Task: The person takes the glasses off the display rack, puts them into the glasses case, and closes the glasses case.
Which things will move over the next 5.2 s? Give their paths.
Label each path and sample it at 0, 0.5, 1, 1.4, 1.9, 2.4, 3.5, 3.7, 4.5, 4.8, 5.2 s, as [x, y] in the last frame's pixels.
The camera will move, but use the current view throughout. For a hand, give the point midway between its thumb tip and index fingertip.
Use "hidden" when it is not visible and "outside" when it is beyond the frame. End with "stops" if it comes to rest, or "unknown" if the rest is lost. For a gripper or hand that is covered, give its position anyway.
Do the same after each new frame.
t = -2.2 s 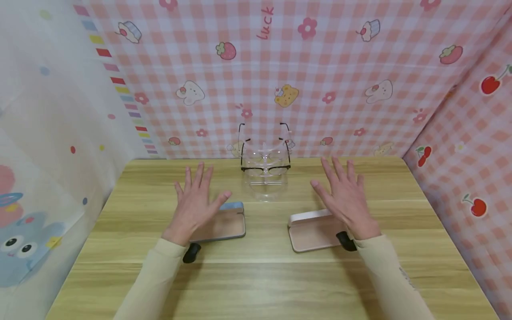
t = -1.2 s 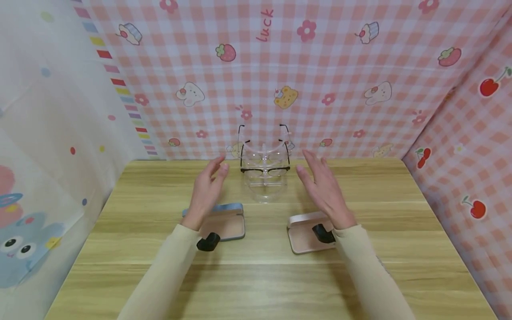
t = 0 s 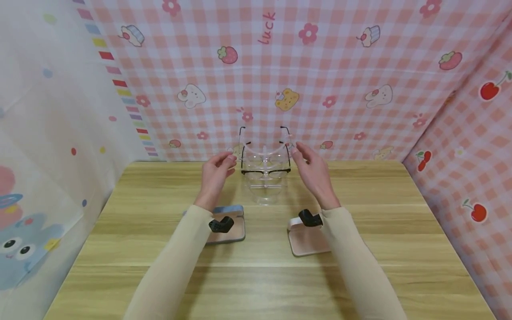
thin metal-framed glasses: [266, 154] [266, 154] [264, 154] [264, 152] [265, 155] [267, 163] [269, 178] [270, 179] [270, 185] stops
left hand: [232, 155] [236, 153] [238, 154] [239, 153] [238, 155] [239, 159] [239, 173] [240, 176] [240, 184] stops
right hand: [292, 146] [289, 146] [288, 147] [290, 145] [291, 149] [295, 154] [297, 165] [298, 168] [297, 178] [295, 181] [294, 185]

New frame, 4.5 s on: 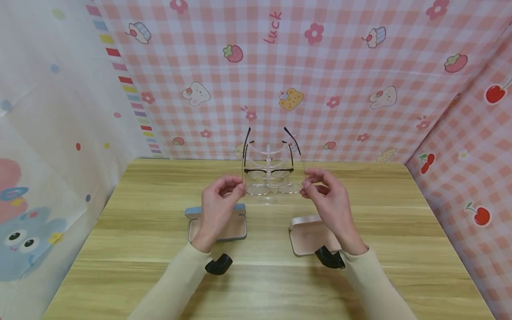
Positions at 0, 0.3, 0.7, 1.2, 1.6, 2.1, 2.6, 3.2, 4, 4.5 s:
thin metal-framed glasses: [274, 184] [272, 186] [271, 186] [269, 188] [269, 189] [269, 189] [269, 190] stops
right hand: [300, 177] [298, 180] [297, 184] [295, 186] [295, 188] stops

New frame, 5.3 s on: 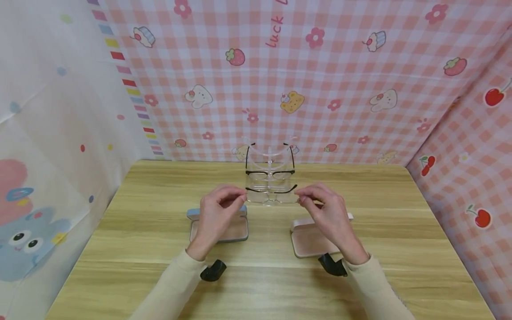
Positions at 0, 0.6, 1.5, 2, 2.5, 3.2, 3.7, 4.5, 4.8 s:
thin metal-framed glasses: [271, 196] [276, 201] [288, 212] [297, 220] [308, 226] [316, 234] [319, 237] stops
left hand: [246, 194] [251, 201] [261, 212] [271, 217] [279, 226] [289, 231] [292, 234] [297, 234] [297, 235]
right hand: [296, 194] [302, 198] [312, 207] [321, 212] [329, 218] [337, 223] [339, 227] stops

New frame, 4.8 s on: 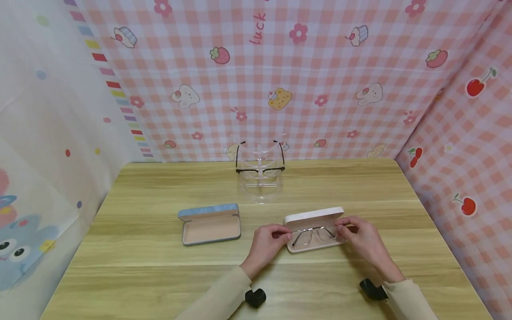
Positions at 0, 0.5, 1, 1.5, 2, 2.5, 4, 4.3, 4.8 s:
left hand: [289, 231] [289, 231] [288, 230] [285, 230] [277, 224] [277, 214] [288, 216] [289, 219] [289, 225]
right hand: [332, 223] [332, 223] [333, 225] [331, 225] [339, 221] [343, 206] [329, 212] [330, 216] [332, 223]

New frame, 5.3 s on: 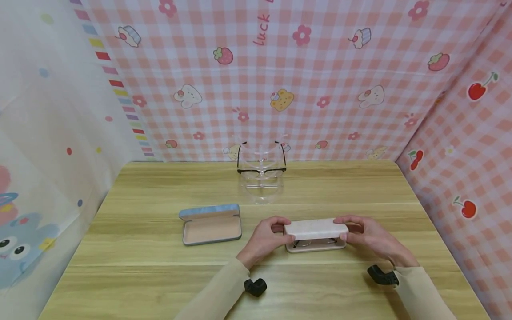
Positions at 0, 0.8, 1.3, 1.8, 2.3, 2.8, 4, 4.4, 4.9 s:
left hand: [290, 228] [290, 231] [290, 234] [287, 226] [260, 199] [233, 174] [233, 163] stops
right hand: [332, 227] [333, 230] [333, 233] [334, 224] [329, 192] [308, 173] [287, 159] [285, 161] [283, 160]

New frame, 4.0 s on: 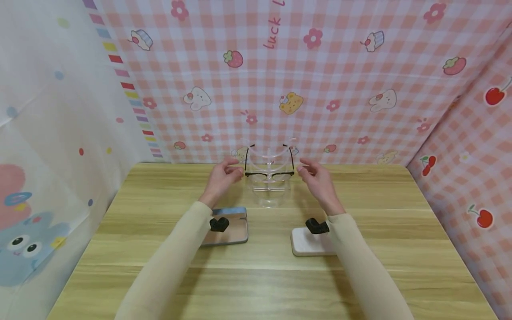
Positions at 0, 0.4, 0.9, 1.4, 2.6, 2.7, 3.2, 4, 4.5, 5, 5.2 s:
black-framed glasses: [270, 173] [270, 174] [269, 173] [269, 175] [271, 187] [270, 189] [271, 196] [272, 203] stops
left hand: [241, 165] [242, 165] [243, 165] [243, 167] [243, 181] [243, 182] [243, 189] [244, 196] [244, 200] stops
right hand: [296, 162] [293, 164] [291, 163] [291, 164] [294, 178] [294, 178] [296, 184] [297, 192] stops

